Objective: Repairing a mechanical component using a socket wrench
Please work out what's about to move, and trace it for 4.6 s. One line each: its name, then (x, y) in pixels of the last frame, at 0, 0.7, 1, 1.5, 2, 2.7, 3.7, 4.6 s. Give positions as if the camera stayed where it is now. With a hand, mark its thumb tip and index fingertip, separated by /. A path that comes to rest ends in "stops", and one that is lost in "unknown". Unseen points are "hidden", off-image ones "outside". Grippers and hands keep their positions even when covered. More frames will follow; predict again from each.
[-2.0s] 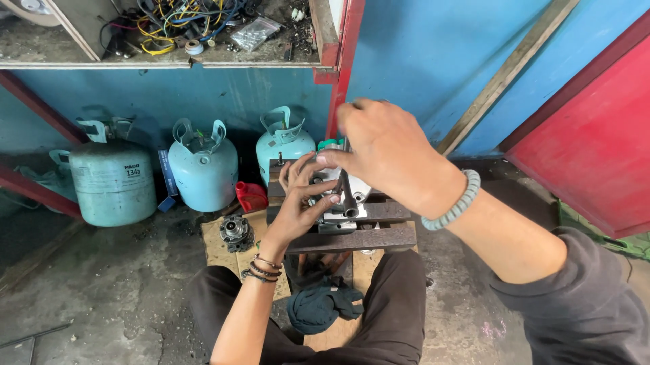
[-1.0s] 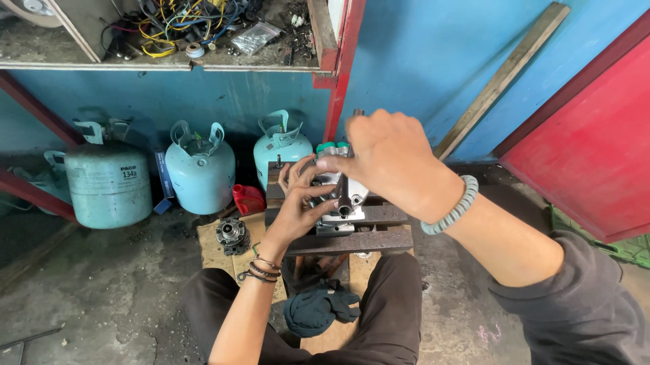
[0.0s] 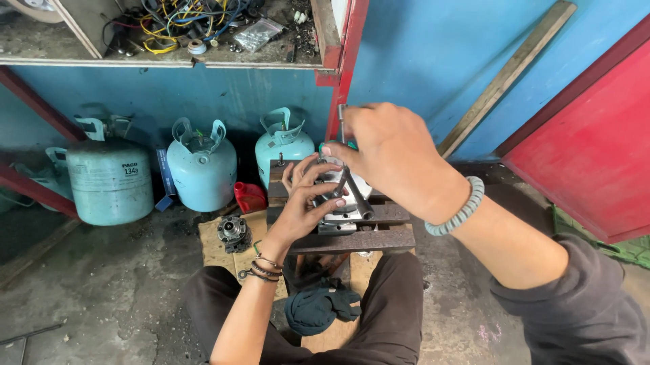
left hand: (347, 204)/(347, 193) (344, 202)/(344, 195) (343, 201)/(345, 194) (341, 199)/(343, 189) (331, 201)/(342, 183) (346, 197)/(345, 189) (341, 206)/(337, 190) (346, 204)/(337, 188)
right hand: (331, 153)/(352, 143) (347, 172)/(341, 183) (331, 160)/(365, 166) (349, 181)/(335, 181) (325, 178)/(356, 136) (340, 182)/(333, 157) (334, 183)/(344, 168) (351, 179)/(341, 131)

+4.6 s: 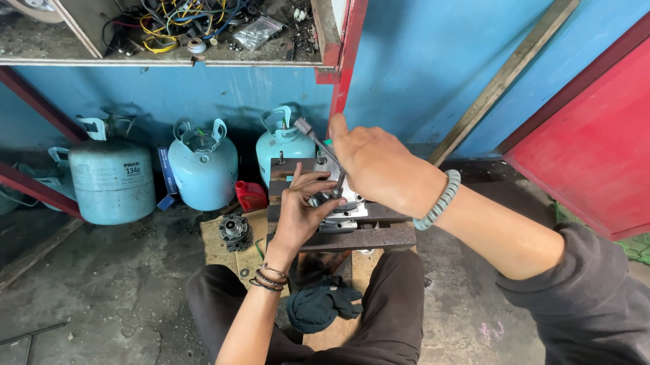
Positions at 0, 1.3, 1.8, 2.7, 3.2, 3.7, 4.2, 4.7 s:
right hand: (351, 176)/(342, 128) (336, 171)/(348, 161) (334, 169)/(340, 170) (331, 184)/(349, 165) (352, 173)/(330, 150) (330, 177)/(335, 175) (333, 180)/(352, 157) (349, 174)/(336, 173)

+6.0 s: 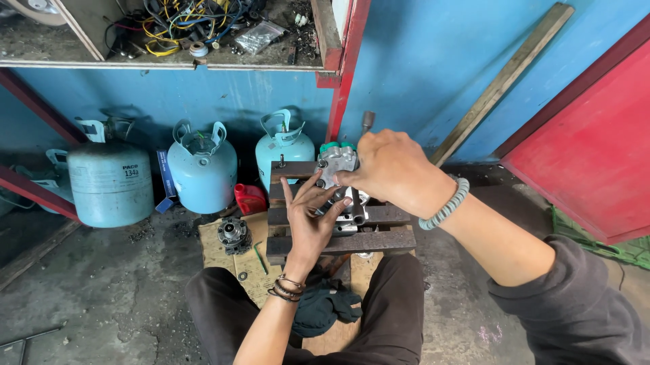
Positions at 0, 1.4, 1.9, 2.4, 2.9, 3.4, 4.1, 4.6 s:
dark metal three-way socket wrench: (359, 170) (346, 170) (347, 171) (345, 169) (350, 170) stops
right hand: (339, 177)/(377, 163) (348, 181)/(348, 162) (354, 176)/(337, 168) (347, 178)/(337, 158) (339, 156)/(345, 146) (343, 179)/(342, 183) (352, 186)/(334, 166) (348, 164)/(344, 149)

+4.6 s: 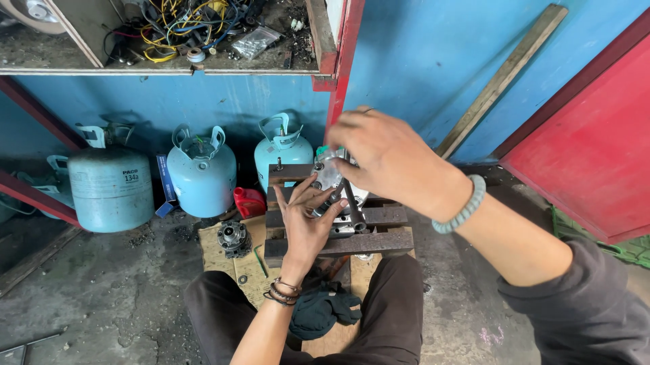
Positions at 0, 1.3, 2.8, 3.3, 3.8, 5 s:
dark metal three-way socket wrench: (345, 172) (344, 173) (350, 162) (379, 135) (422, 170) (412, 238)
left hand: (346, 198)/(335, 190) (350, 198)/(336, 189) (351, 194)/(337, 195) (333, 196)/(327, 170) (260, 179)/(262, 164) (292, 160)/(294, 157)
right hand: (341, 165)/(337, 150) (339, 180)/(328, 176) (348, 178)/(355, 175) (370, 156)/(358, 146) (411, 178)/(404, 173) (407, 242)/(402, 238)

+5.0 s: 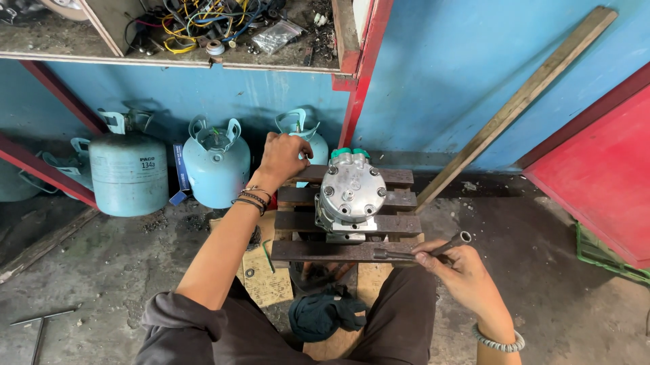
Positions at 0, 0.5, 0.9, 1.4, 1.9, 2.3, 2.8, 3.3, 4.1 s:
dark metal three-way socket wrench: (427, 255) (421, 256) (417, 258) (414, 261) (413, 262) (419, 257) (341, 166) (329, 164) (340, 168)
left hand: (305, 161)/(308, 159) (300, 162)/(302, 159) (299, 159)/(301, 159) (297, 160)/(298, 159) (300, 164)/(303, 162) (307, 150)/(315, 136) (321, 149)/(329, 117) (302, 153)/(306, 149) (350, 173)/(336, 163)
right hand: (421, 260)/(415, 254) (415, 260)/(411, 257) (412, 262)/(407, 258) (409, 264)/(404, 261) (407, 266)/(403, 263) (408, 261)/(405, 249) (338, 179)/(347, 172) (331, 175)/(329, 167) (369, 187)/(419, 141)

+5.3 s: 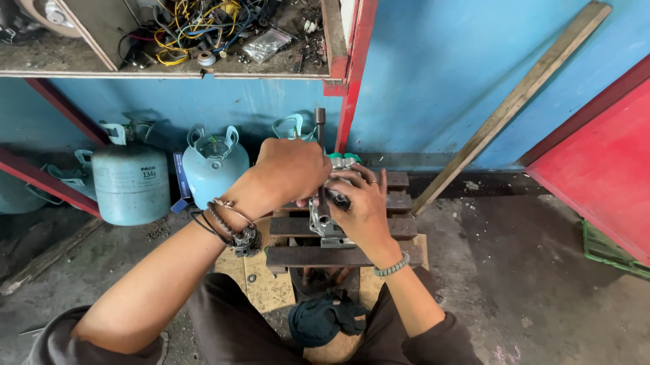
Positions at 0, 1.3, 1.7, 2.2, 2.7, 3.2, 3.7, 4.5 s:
left hand: (326, 169)/(309, 184) (324, 155)/(307, 149) (323, 175)/(317, 167) (330, 157)/(309, 155) (306, 182)/(313, 159) (332, 173)/(313, 168) (322, 154)/(300, 151) (321, 179)/(318, 171)
right hand: (323, 201)/(326, 189) (312, 201)/(321, 195) stops

